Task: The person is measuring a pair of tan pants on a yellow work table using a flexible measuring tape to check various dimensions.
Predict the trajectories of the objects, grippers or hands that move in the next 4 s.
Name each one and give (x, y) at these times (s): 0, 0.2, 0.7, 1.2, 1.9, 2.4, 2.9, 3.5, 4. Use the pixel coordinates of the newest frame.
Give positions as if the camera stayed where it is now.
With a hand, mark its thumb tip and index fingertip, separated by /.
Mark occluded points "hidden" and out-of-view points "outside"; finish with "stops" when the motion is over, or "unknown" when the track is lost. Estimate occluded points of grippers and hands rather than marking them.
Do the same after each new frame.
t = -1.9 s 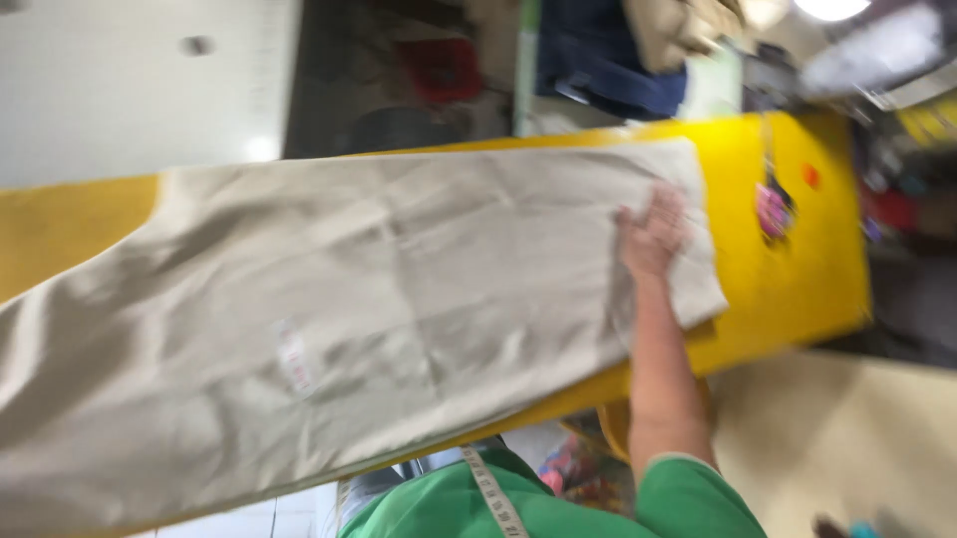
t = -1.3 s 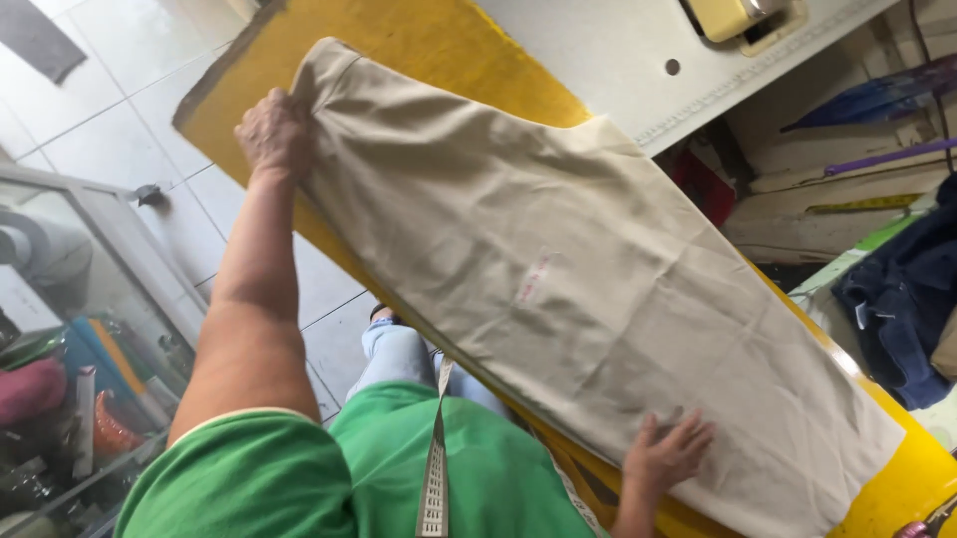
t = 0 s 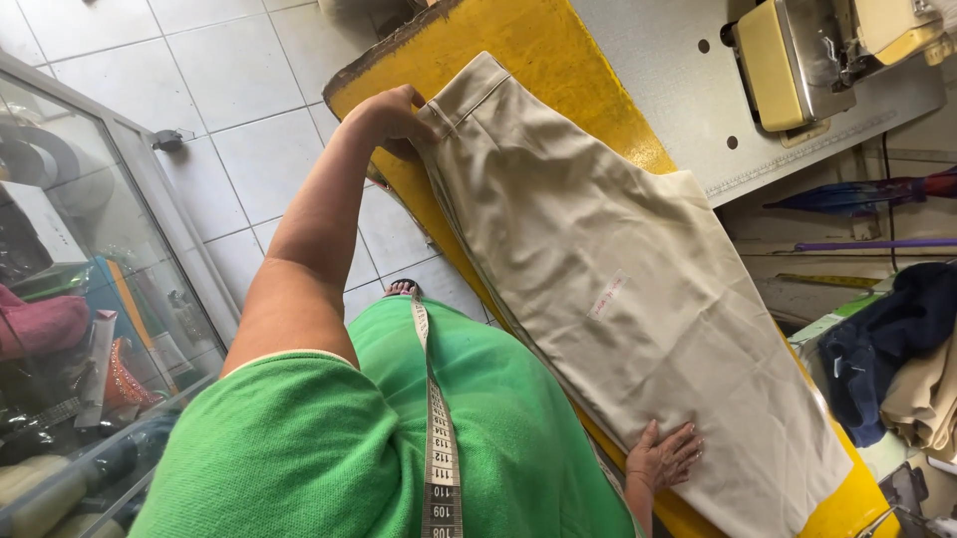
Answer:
left hand: (434, 140)/(423, 109) (439, 135)/(426, 115) (423, 135)/(417, 127) (420, 160)/(415, 138) (418, 160)/(410, 138) (416, 161)/(410, 136) (417, 159)/(407, 136) (418, 157)/(408, 140) (419, 143)/(406, 135)
right hand: (658, 420)/(696, 426) (658, 420)/(695, 426) (649, 461)/(658, 451) (647, 464)/(650, 457) stops

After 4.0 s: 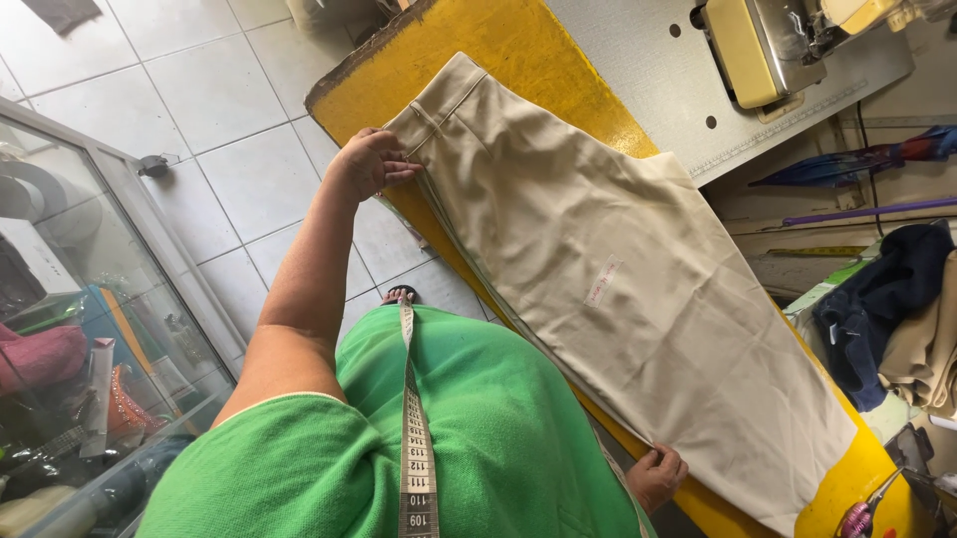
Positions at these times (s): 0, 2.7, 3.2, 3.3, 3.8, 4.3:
tan pants: (622, 272) (582, 257) (584, 250) (578, 246) (610, 270) (619, 279)
right hand: (655, 452)/(658, 444) (779, 511)/(786, 523) (784, 494)/(785, 512) (783, 495)/(780, 512) (819, 441)/(855, 446) (864, 427)/(863, 439)

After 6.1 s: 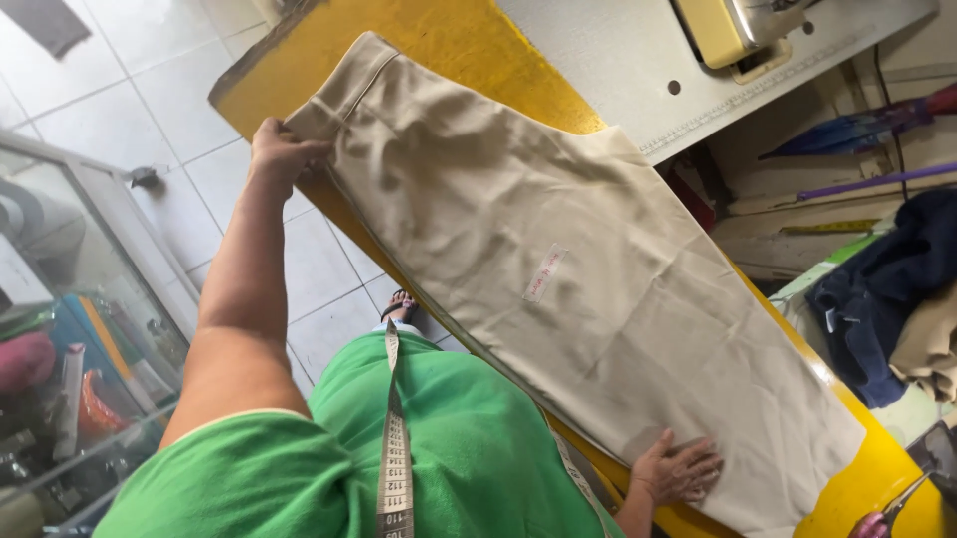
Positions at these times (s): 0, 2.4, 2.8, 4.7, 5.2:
tan pants: (571, 266) (536, 251) (574, 275) (560, 250) (564, 250)
right hand: (672, 429)/(714, 444) outside (834, 445)/(861, 437) (861, 439)/(883, 433) (873, 432)/(877, 438)

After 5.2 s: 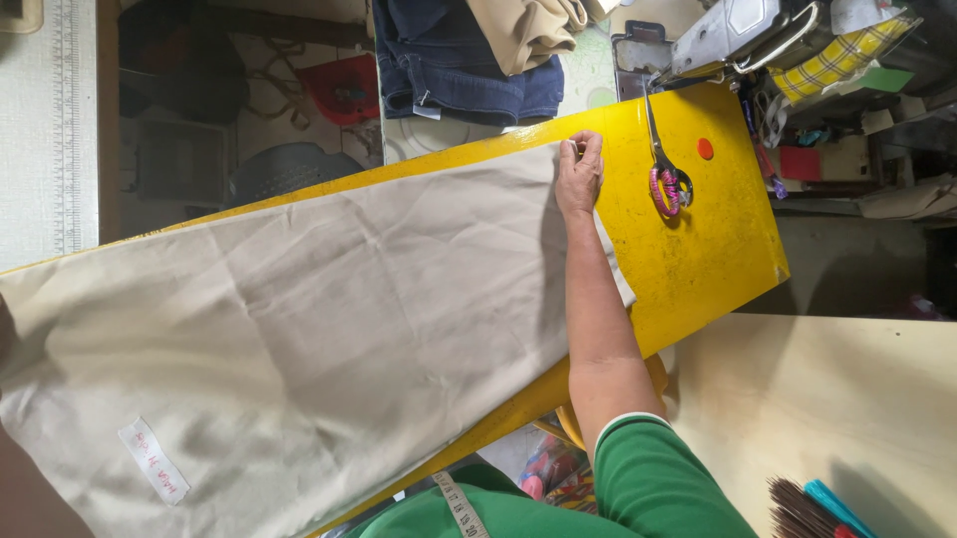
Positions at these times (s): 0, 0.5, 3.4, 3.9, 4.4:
tan pants: (179, 389) (177, 391) (203, 323) (182, 331) (174, 374)
right hand: (567, 140)/(575, 139) (567, 144)/(573, 145) (523, 362)/(544, 343) (598, 287)/(622, 276) (587, 298)/(611, 294)

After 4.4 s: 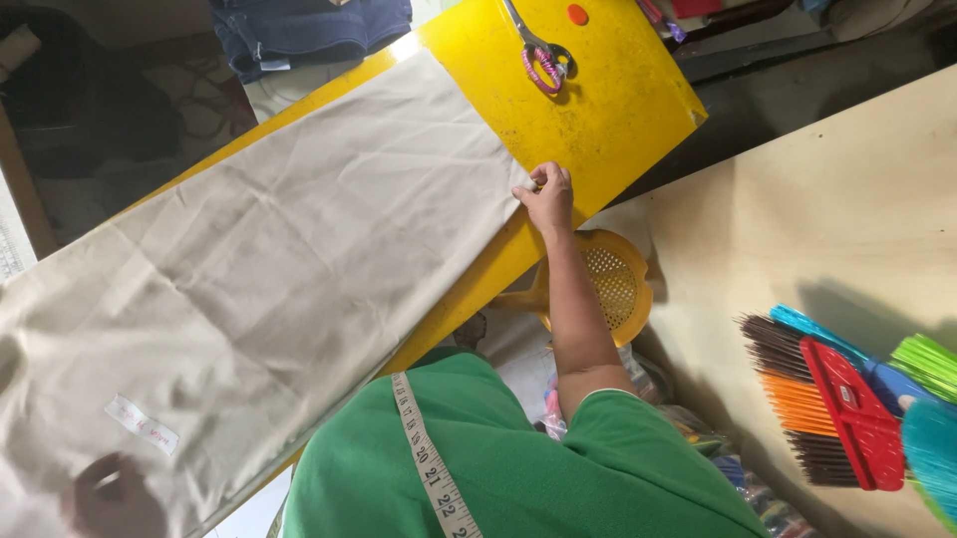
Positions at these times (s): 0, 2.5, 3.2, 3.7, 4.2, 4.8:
flexible measuring tape: (428, 460) outside (298, 391) (287, 127) (311, 143) (345, 246)
left hand: (137, 449)/(131, 451) outside unknown

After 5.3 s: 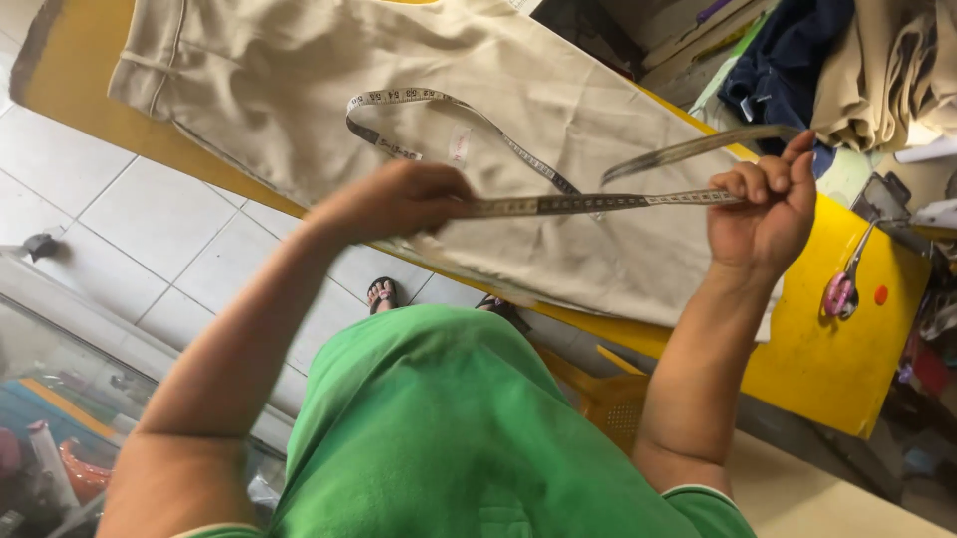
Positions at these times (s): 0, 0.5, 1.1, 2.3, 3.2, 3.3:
flexible measuring tape: (598, 203) (671, 221) (712, 223) (514, 249) (520, 251) (522, 249)
left hand: (468, 214)/(475, 219) (375, 162)/(383, 157) (470, 178)/(476, 180) (180, 94)/(166, 80) (177, 97)/(164, 92) (175, 96)/(162, 94)

